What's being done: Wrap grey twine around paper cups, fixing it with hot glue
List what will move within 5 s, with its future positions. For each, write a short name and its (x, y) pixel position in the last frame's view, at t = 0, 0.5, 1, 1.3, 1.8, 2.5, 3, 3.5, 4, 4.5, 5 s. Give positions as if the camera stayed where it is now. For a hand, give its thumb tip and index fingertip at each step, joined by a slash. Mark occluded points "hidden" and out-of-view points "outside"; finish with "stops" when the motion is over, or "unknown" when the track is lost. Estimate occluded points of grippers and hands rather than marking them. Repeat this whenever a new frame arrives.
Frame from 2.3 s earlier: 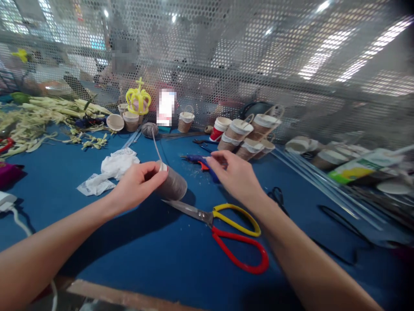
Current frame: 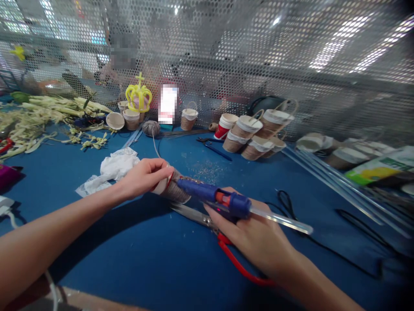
paper cup wrapped in grey twine: (172, 187) (171, 186) (174, 188) (176, 189) (177, 190) (172, 185) (175, 188) (177, 188) (177, 188) stops
blue hot glue gun: (217, 198) (216, 201) (221, 196) (223, 194) (226, 191) (214, 204) (222, 194) (222, 182) (221, 162) (205, 159) (205, 163)
left hand: (174, 169)/(164, 180) (175, 169)/(169, 182) (175, 171)/(169, 185) (176, 172)/(170, 186) (176, 173)/(167, 188) (174, 169)/(167, 182) (175, 170)/(170, 184) (175, 172)/(165, 186) stops
right hand: (215, 204)/(207, 209) (215, 206)/(211, 213) (222, 201)/(210, 210) (221, 199)/(210, 211) (223, 199)/(211, 208) (211, 211)/(212, 215) (217, 201)/(211, 209) (213, 189)/(213, 201) (212, 172)/(218, 174) (197, 159)/(210, 168) (170, 151)/(170, 158)

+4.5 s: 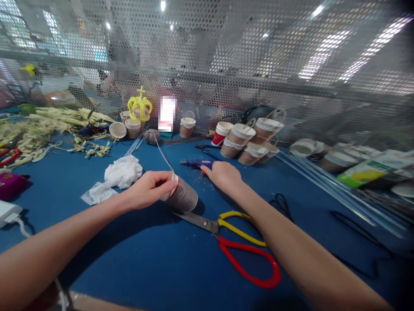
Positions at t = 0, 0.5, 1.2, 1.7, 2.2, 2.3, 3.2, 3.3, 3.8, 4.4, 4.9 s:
paper cup wrapped in grey twine: (181, 194) (181, 193) (182, 195) (184, 194) (186, 196) (186, 197) (182, 191) (178, 185) (184, 181) (190, 193) (183, 192)
left hand: (177, 180)/(167, 193) (177, 179)/(165, 191) (177, 178)/(168, 190) (177, 181)/(166, 193) (178, 184)/(168, 195) (178, 184)/(168, 196) (173, 171)/(165, 184) (171, 165)/(165, 176) (176, 168)/(179, 176) (188, 203)/(191, 192) (178, 178)/(176, 188)
right hand: (196, 165)/(209, 174) (171, 159)/(171, 164) (183, 155)/(185, 163) (182, 160)/(184, 167) (179, 164)/(182, 172) (178, 165)/(181, 173) (181, 158)/(178, 175) (181, 162)/(177, 175) (181, 197)/(183, 168) (185, 208)/(189, 177) (199, 184)/(201, 169)

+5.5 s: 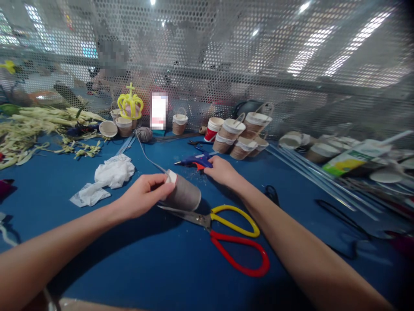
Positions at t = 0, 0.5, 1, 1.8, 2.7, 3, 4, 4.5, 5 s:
paper cup wrapped in grey twine: (182, 192) (173, 190) (168, 189) (168, 188) (169, 191) (171, 191) (175, 193) stops
blue hot glue gun: (201, 162) (224, 185) (210, 202) (208, 207) (213, 200) (215, 198) (220, 194) (221, 186) (220, 197)
left hand: (175, 185)/(171, 198) (169, 174)/(169, 186) (167, 174)/(169, 186) (168, 174)/(168, 188) (170, 176)/(170, 193) (170, 177)/(170, 193) (169, 180)/(166, 196) stops
right hand: (202, 169)/(203, 165) (208, 198)/(212, 207) (203, 209)/(206, 213) (204, 213)/(208, 218) (205, 209)/(211, 214) (207, 209)/(212, 213) (210, 200)/(212, 207) (214, 197)/(212, 203) (212, 204)/(214, 212)

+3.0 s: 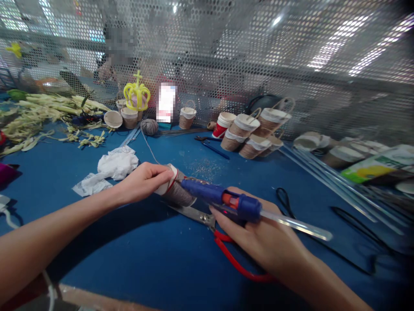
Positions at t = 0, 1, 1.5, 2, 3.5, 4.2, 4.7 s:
blue hot glue gun: (224, 199) (229, 194) (232, 186) (230, 198) (230, 183) (227, 201) (234, 194)
right hand: (214, 209)/(219, 214) (218, 200)/(219, 207) (223, 197)/(219, 203) (219, 204)/(221, 212) (224, 197)/(217, 206) (218, 207)/(218, 216) (218, 205)/(229, 219)

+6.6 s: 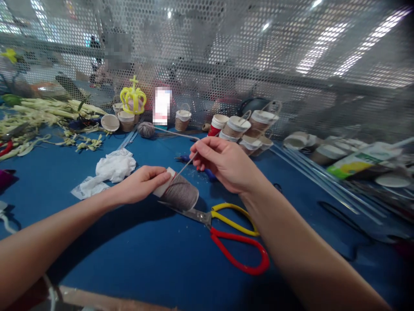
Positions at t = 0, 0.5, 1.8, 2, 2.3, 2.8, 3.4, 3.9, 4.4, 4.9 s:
paper cup wrapped in grey twine: (178, 191) (181, 198) (187, 202) (187, 203) (179, 183) (180, 176) (181, 177) (174, 180) stops
left hand: (172, 174)/(165, 188) (175, 178)/(169, 193) (174, 187)/(171, 203) (175, 186)/(171, 201) (170, 164)/(171, 176) (168, 177)/(172, 171) (171, 179)/(172, 174) (168, 162)/(169, 169) (167, 168)/(162, 177) (169, 172)/(164, 184)
right hand: (193, 144)/(193, 152) (192, 147)/(193, 156) (177, 167)/(180, 176) (175, 170)/(178, 178) (188, 150)/(182, 170) (188, 171)/(182, 174) (187, 177)/(184, 170) (181, 193)/(180, 174) (184, 186)/(188, 167) (204, 168)/(205, 168)

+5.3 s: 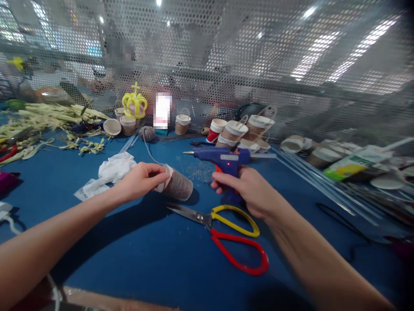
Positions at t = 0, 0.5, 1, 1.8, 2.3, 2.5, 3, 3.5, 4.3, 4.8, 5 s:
blue hot glue gun: (223, 160) (217, 181) (215, 183) (213, 185) (209, 191) (207, 193) (204, 200) (205, 200) (205, 201) (212, 191) (213, 189)
right hand: (211, 174)/(214, 179) (207, 192)/(210, 196) (206, 192)/(210, 201) (204, 195)/(222, 213) (203, 201)/(204, 200) (204, 204)/(202, 202) (205, 209)/(203, 208) (205, 208)/(204, 210) (205, 207)/(205, 209) (209, 198)/(205, 202) (209, 198)/(206, 200)

